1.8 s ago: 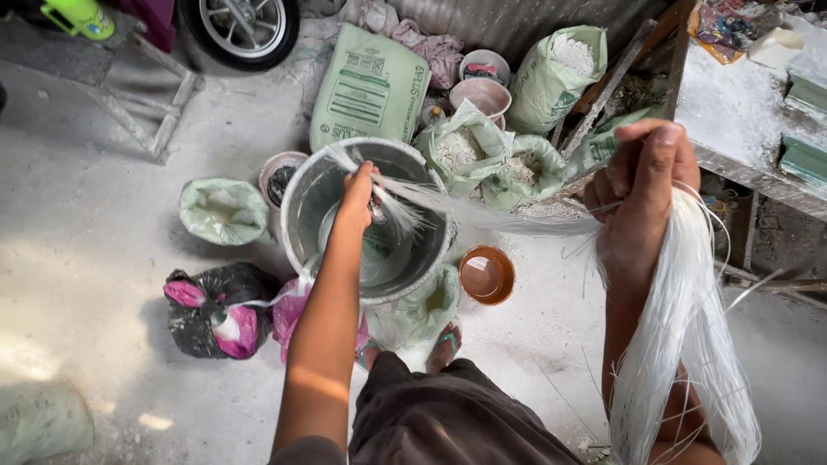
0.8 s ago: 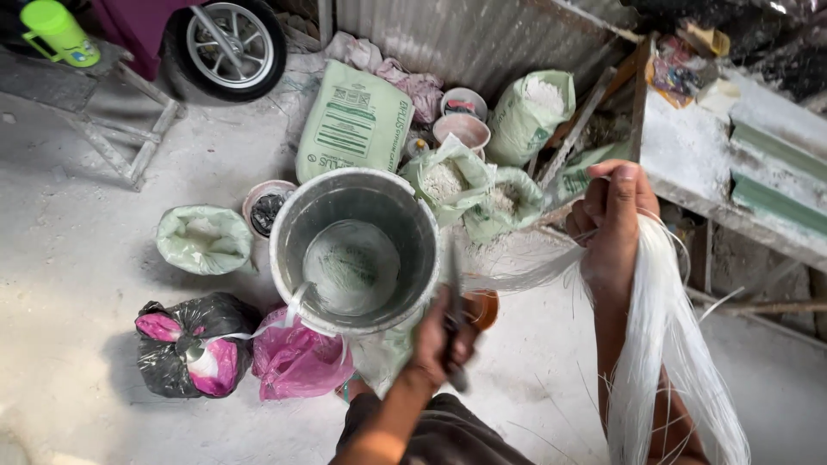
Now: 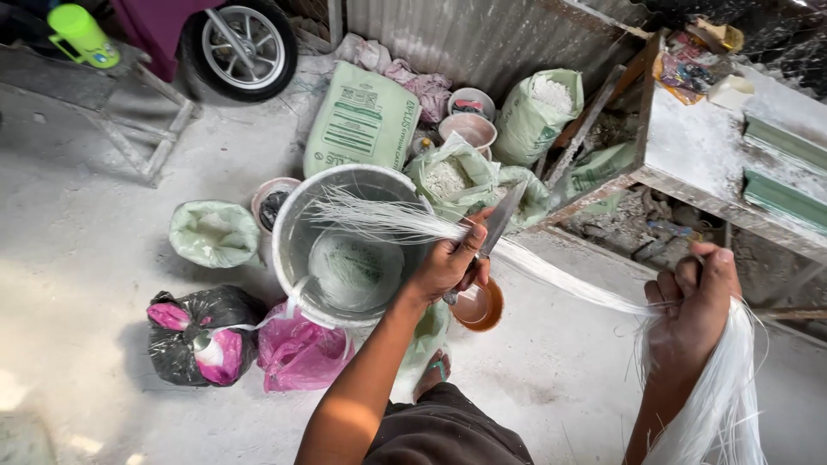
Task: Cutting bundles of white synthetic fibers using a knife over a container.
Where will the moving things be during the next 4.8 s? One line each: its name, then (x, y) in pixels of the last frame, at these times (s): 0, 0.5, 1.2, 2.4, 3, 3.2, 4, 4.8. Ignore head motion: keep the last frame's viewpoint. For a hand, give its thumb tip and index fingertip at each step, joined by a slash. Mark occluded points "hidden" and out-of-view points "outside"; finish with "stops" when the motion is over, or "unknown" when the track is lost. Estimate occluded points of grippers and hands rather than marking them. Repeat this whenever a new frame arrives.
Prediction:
knife with dark handle: (491, 235) (480, 225) (451, 235) hidden (434, 262) (500, 309) (546, 259) (550, 237)
large bundle of white fibers: (704, 349) (695, 347) (635, 334) (651, 345) (651, 328) (635, 328) (642, 328) (605, 334)
left hand: (476, 227)/(494, 207) (477, 226)/(482, 210) (444, 246)/(450, 214) (387, 201)/(406, 173) (426, 255)/(433, 280) (477, 285)/(523, 302) (534, 247)/(556, 220) (533, 262)/(542, 215)
right hand: (727, 252)/(695, 255) (711, 253)/(682, 255) (618, 243)/(595, 250) (626, 230)/(603, 244) (638, 202)/(613, 216) (629, 205)/(601, 206) (621, 229)/(615, 207) (558, 251)/(618, 215)

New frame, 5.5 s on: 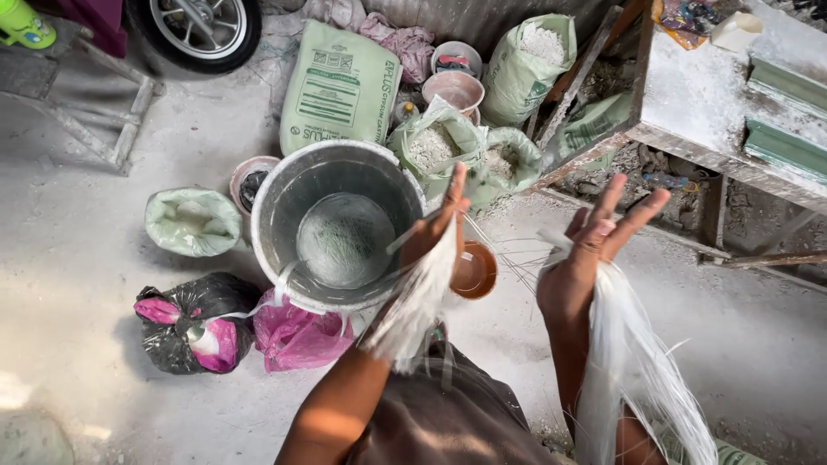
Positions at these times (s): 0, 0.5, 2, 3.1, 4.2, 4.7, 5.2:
knife with dark handle: (446, 213) (439, 198) (434, 208) (455, 331) (377, 314) (320, 281) hidden
large bundle of white fibers: (620, 329) (632, 325) (567, 323) (552, 349) (359, 257) (327, 260) (323, 213)
left hand: (459, 211)/(458, 168) (428, 186)/(435, 156) (429, 191)/(435, 161) (490, 300)/(491, 301) (345, 260)/(349, 281) (318, 257)/(318, 253) (292, 241)/(286, 229)
right hand: (609, 221)/(659, 201) (629, 220)/(643, 181) (500, 231)/(486, 241) (431, 280)/(382, 252) (433, 326)/(409, 307) (366, 243)/(376, 151) (354, 192)/(355, 207)

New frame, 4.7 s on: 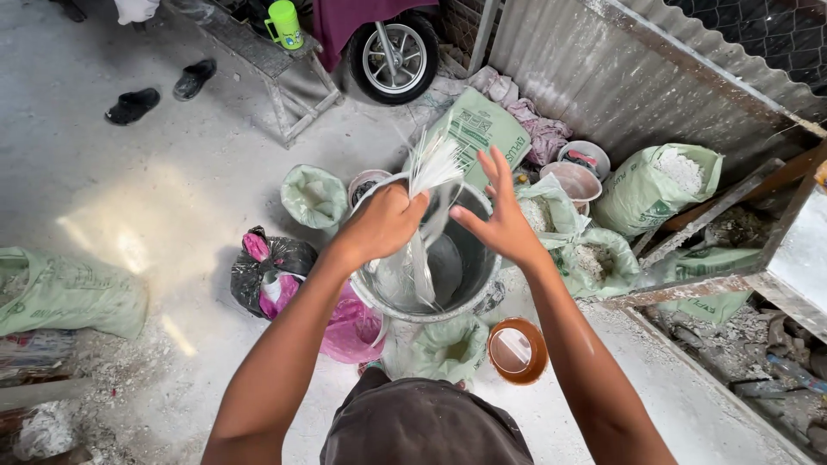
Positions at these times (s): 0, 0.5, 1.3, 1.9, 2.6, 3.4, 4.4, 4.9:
knife with dark handle: (413, 213) hidden hidden hidden hidden hidden (436, 242) (468, 216)
large bundle of white fibers: (426, 200) (435, 181) (473, 193) (509, 189) (483, 219) (591, 153) (623, 100) (609, 109)
left hand: (423, 189)/(421, 197) (414, 167)/(410, 167) (470, 158)/(464, 174) (386, 188)/(389, 161) (408, 178)/(408, 169) (428, 227)/(418, 224) (416, 264)/(411, 263) (459, 237)/(454, 237)
right hand: (457, 210)/(495, 148) (461, 187)/(455, 202) (443, 209)/(460, 210) (491, 189)/(494, 190) (468, 217)/(474, 216) (571, 160)/(568, 164) (612, 79)/(604, 87) (591, 93)/(581, 102)

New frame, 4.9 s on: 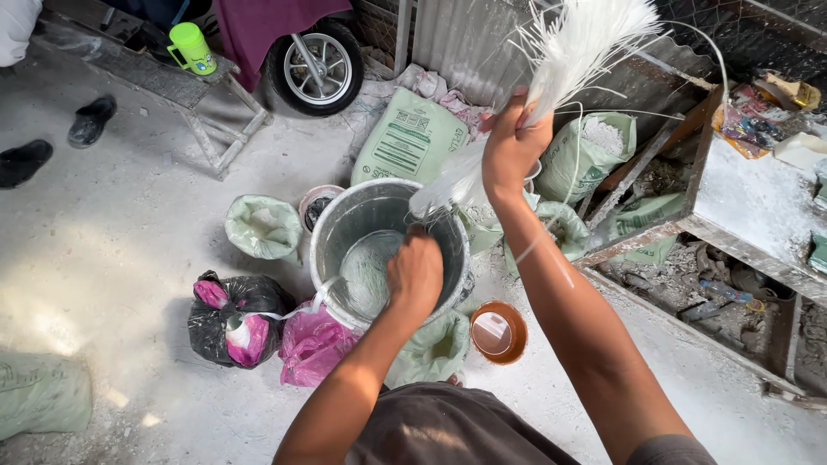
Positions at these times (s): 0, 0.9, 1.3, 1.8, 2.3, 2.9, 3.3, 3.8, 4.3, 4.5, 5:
knife with dark handle: (426, 222) (395, 257) (413, 239) hidden hidden (335, 266) (331, 273) (354, 278) (378, 284) (393, 250) (379, 273)
large bundle of white fibers: (543, 103) (572, 104) (557, 126) (535, 173) (512, 208) (551, 157) (578, 131) (574, 117) (569, 122) (547, 129) (512, 151)
left hand: (422, 244)/(417, 245) (385, 278)/(371, 282) (419, 254)/(406, 251) (418, 230)/(402, 221) (406, 234)/(405, 230) (330, 253)/(331, 251) (313, 283)/(312, 281) (414, 275)/(411, 271) (371, 294)/(357, 302) (375, 263)/(356, 274) (399, 305)/(398, 304)
right hand: (524, 90)/(515, 100) (560, 82)/(562, 104) (539, 114)/(537, 120) (504, 176)/(503, 191) (494, 204)/(497, 205) (530, 164)/(525, 167) (558, 120)/(567, 134) (550, 108)/(558, 110) (547, 107)/(558, 135) (534, 126)/(534, 132) (488, 157)/(486, 158)

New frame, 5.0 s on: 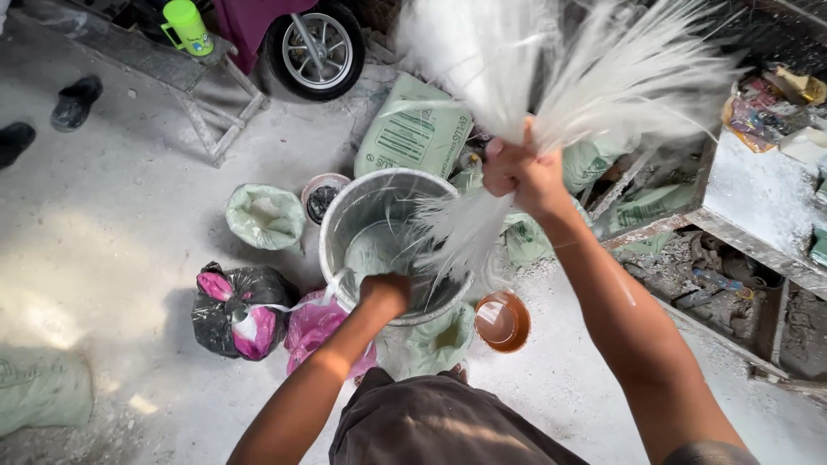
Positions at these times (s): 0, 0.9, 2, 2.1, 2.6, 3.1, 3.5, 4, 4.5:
knife with dark handle: (382, 266) (362, 289) (513, 217) (511, 219) (524, 53) (547, 111) (538, 114) (529, 140) (433, 138)
large bundle of white fibers: (523, 142) (498, 135) (424, 210) (426, 211) (463, 142) (493, 151) (495, 150) (495, 152) (473, 188)
left hand: (399, 296)/(397, 295) (361, 316)/(356, 310) (473, 229)/(464, 128) (480, 225)/(476, 131) (460, 129)/(500, 62) (476, 133)/(533, 101) (476, 135)/(529, 111) (469, 155)/(524, 135) (407, 126)/(432, 70)
right hand: (499, 148)/(496, 149) (483, 108)/(498, 111) (483, 245)/(440, 217) (489, 252)/(457, 237) (479, 191)/(474, 183) (505, 146)/(492, 154) (507, 141)/(475, 140) (463, 179)/(467, 170) (455, 194)/(455, 193)

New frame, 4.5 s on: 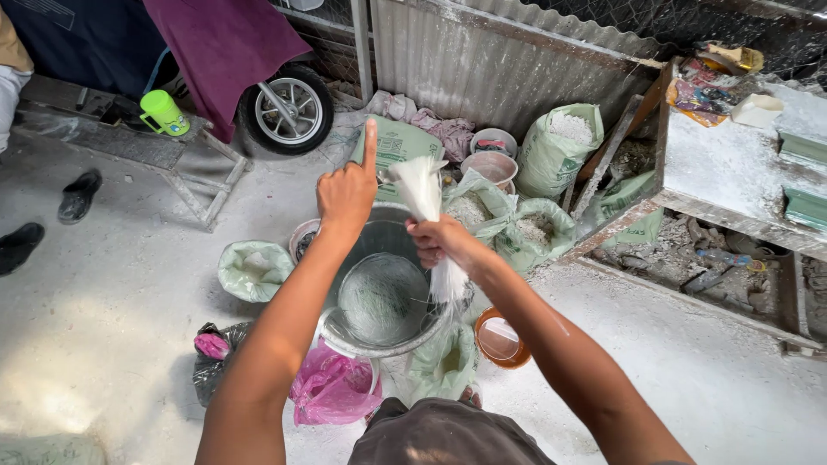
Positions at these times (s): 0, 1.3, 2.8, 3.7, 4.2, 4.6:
knife with dark handle: (385, 180) (356, 237) (459, 217) (443, 247) (383, 234) (352, 221)
large bundle of white fibers: (430, 220) (469, 172) (556, 228) (507, 217) (527, 188) (485, 196)
left hand: (361, 173)/(369, 121) (360, 255)/(345, 233) (444, 242)/(457, 213) (447, 253)/(436, 207) (380, 255)/(381, 213) (347, 249)/(341, 216)
right hand: (413, 227)/(414, 226) (451, 198)/(450, 188) (551, 208)/(552, 214) (516, 205)/(515, 203) (522, 191)/(519, 185) (475, 213)/(472, 209)

